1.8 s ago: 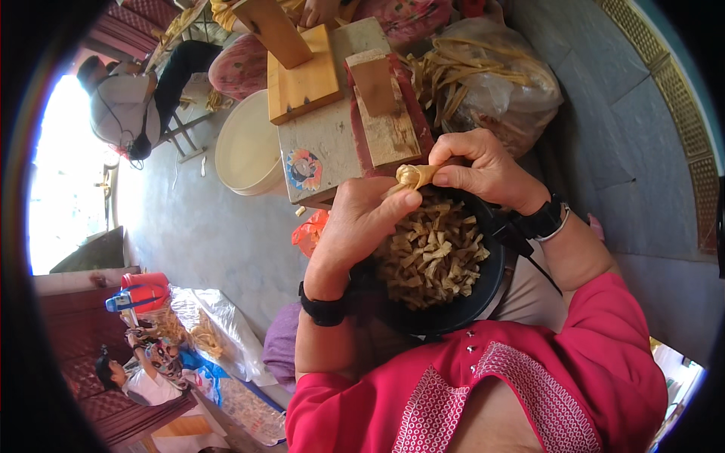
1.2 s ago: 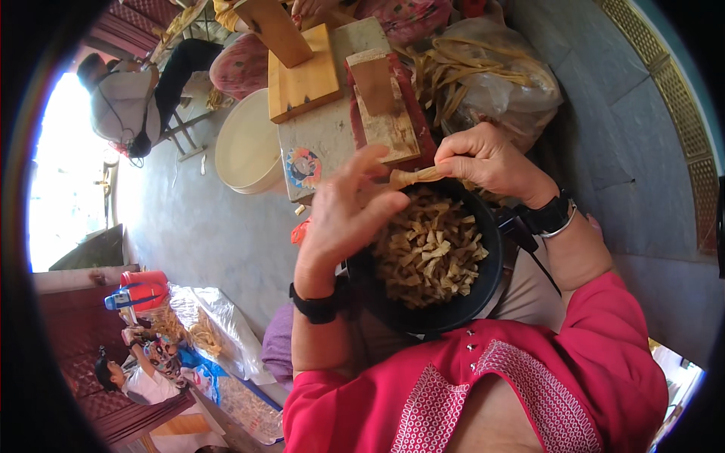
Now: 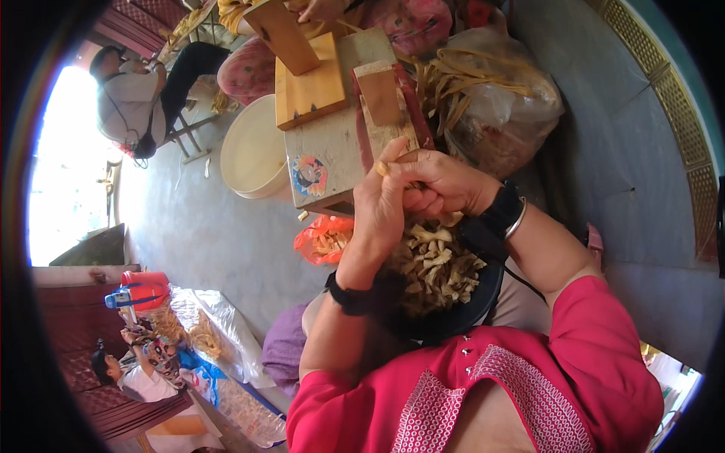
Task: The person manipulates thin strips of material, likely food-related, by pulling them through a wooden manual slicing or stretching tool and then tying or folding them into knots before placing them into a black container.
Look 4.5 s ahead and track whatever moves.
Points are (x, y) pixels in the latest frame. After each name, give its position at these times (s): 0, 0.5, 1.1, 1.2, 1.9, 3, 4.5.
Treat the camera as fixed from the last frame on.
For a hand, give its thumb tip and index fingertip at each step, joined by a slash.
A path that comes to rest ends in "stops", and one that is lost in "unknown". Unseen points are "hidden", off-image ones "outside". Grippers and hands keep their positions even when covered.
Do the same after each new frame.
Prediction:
long tan tofu skin strip: (387, 170) (355, 212) (408, 177) (409, 180) (416, 194) (398, 182) (391, 164)
left hand: (401, 164)/(399, 144) (245, 184)/(287, 172) (393, 196)/(404, 169) (391, 195)/(399, 171) (388, 187)/(384, 181) (365, 168)/(381, 199) (394, 193)/(386, 191)
right hand: (392, 166)/(396, 186) (392, 222)/(389, 232) (407, 171)/(416, 191) (410, 171)/(423, 192) (426, 191)/(412, 195) (422, 170)/(424, 179) (399, 154)/(401, 165)

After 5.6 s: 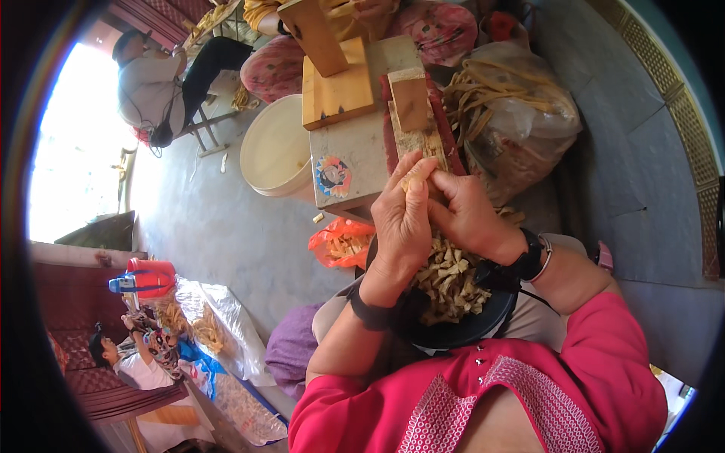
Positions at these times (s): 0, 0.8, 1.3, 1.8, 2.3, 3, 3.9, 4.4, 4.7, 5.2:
long tan tofu skin strip: (410, 185) (432, 212) (432, 197) (432, 183) (441, 188) (434, 148) (401, 189) (424, 182) (429, 178) (427, 201)
left hand: (424, 176)/(428, 161) (426, 204)/(419, 205) (417, 191)/(415, 185) (434, 197)/(421, 202) (407, 189)/(393, 224) (411, 165)/(404, 165) (340, 154)/(368, 159) (432, 182)/(428, 156) (414, 198)/(416, 190) (415, 198)/(417, 196)
right hand: (416, 202)/(419, 191) (441, 201)/(447, 216) (448, 202)/(433, 202) (446, 191)/(435, 194) (468, 175)/(470, 185) (445, 149)/(449, 152) (402, 189)/(408, 206) (424, 189)/(416, 177) (429, 175)/(431, 198) (437, 190)/(430, 187)

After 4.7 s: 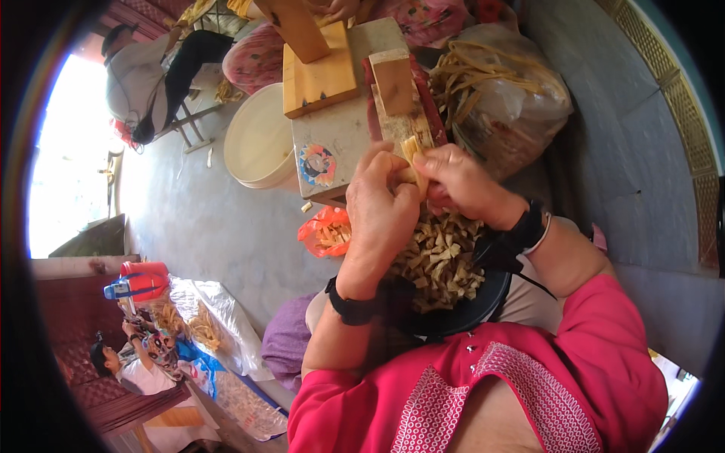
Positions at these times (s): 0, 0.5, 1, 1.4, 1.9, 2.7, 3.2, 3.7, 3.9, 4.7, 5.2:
long tan tofu skin strip: (415, 164) (413, 188) (419, 174) (429, 179) (425, 193) (397, 109) (396, 149) (376, 182) (363, 200) (425, 176) (417, 174)
left hand: (399, 185)/(401, 177) (401, 185)/(402, 183) (418, 181)/(407, 181) (381, 180)/(367, 214) (422, 202)/(410, 193) (385, 117)/(373, 111) (406, 147)/(424, 138) (290, 141)/(315, 138) (278, 163)/(299, 162) (406, 181)/(414, 169) (403, 176)/(404, 169)
right hand: (413, 161)/(416, 185) (422, 177)/(415, 174) (430, 161)/(420, 158) (457, 169)/(457, 177) (435, 188)/(438, 188) (415, 103)/(423, 108) (405, 141)/(412, 173) (389, 187)/(391, 204) (394, 202)/(392, 218) (422, 172)/(422, 189) (430, 183)/(418, 179)

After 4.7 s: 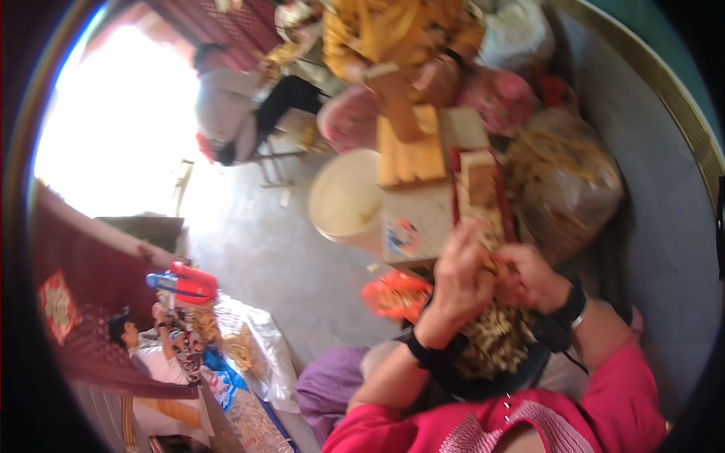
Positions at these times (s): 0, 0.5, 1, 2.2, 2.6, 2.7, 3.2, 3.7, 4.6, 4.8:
long tan tofu skin strip: (492, 260) (484, 257) (485, 252) (496, 279) (480, 204) (475, 200) (478, 242) (457, 262) (480, 265) (481, 264)
left hand: (477, 263)/(484, 254) (473, 257)/(474, 252) (478, 256)/(471, 252) (485, 289)/(478, 293) (469, 213)/(463, 210) (464, 206)/(458, 202) (462, 229)/(480, 236) (413, 247)/(424, 226) (468, 261)/(474, 260) (471, 261)/(474, 259)
right hand: (489, 257)/(488, 271) (493, 266)/(484, 261) (500, 254)/(491, 251) (511, 272)/(517, 270) (494, 203)/(497, 206) (489, 196)/(493, 199) (473, 242)/(473, 265) (484, 258)/(472, 274) (482, 269)/(492, 277) (489, 262)/(486, 257)

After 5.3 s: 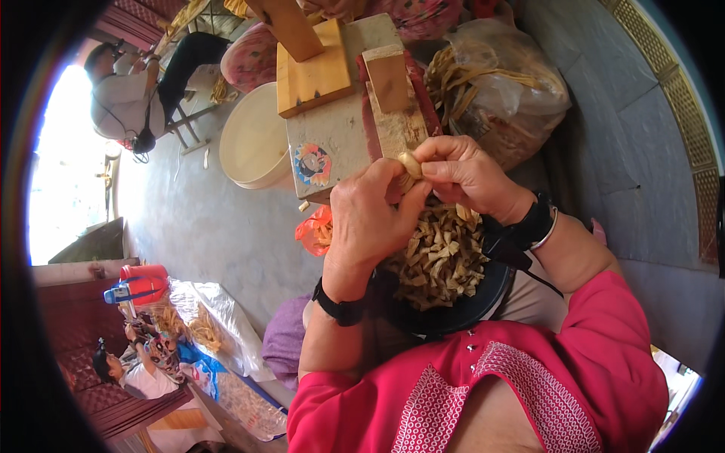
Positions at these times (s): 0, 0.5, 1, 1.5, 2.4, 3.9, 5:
long tan tofu skin strip: (409, 168) (421, 167) (419, 169) (426, 112) (360, 187) (412, 168) (421, 185)
left hand: (414, 180)/(402, 178) (377, 177)/(373, 206) (407, 182)/(398, 178) (379, 138)/(366, 138) (254, 177)/(289, 158) (409, 179)/(395, 181) (417, 203)/(404, 203)
right hand: (424, 163)/(414, 162) (451, 159)/(453, 168) (435, 163)/(441, 162) (425, 110)/(437, 117) (401, 188)/(390, 199) (424, 158)/(412, 162) (439, 178)/(446, 179)

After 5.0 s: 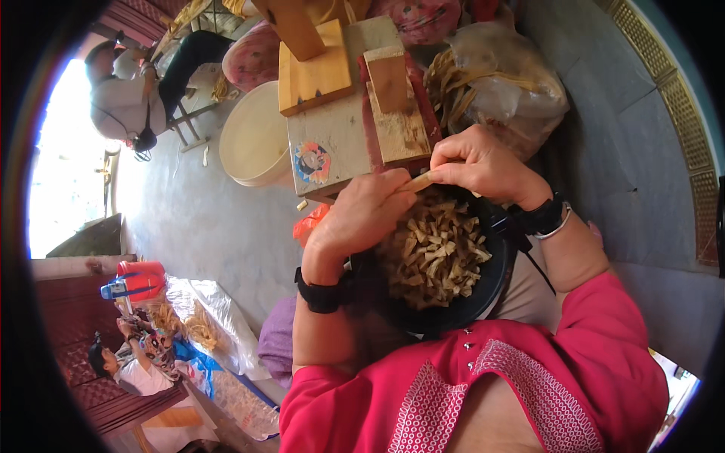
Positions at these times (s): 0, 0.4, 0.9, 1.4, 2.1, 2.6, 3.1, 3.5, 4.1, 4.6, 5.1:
long tan tofu skin strip: (418, 182) (397, 105) (423, 109) (375, 174) (406, 157) (408, 178) (391, 184) (400, 183) (411, 154) (403, 172) (397, 170)
left hand: (413, 200)/(401, 200) (382, 115)/(374, 112) (379, 129)/(367, 122) (300, 137)/(331, 141) (393, 176)/(395, 140) (394, 192)/(387, 174) (384, 186)/(389, 179) (383, 178)/(384, 173) (403, 175)/(401, 192) (421, 189)/(397, 196) (412, 179)/(403, 207)
right hand: (436, 176)/(443, 177) (416, 98)/(419, 101) (431, 98)/(435, 101) (386, 175)/(391, 191) (396, 174)/(395, 162) (404, 154)/(391, 175) (402, 185)/(411, 199) (408, 179)/(407, 190) (425, 138)/(429, 163) (414, 172)/(424, 182) (409, 164)/(410, 176)

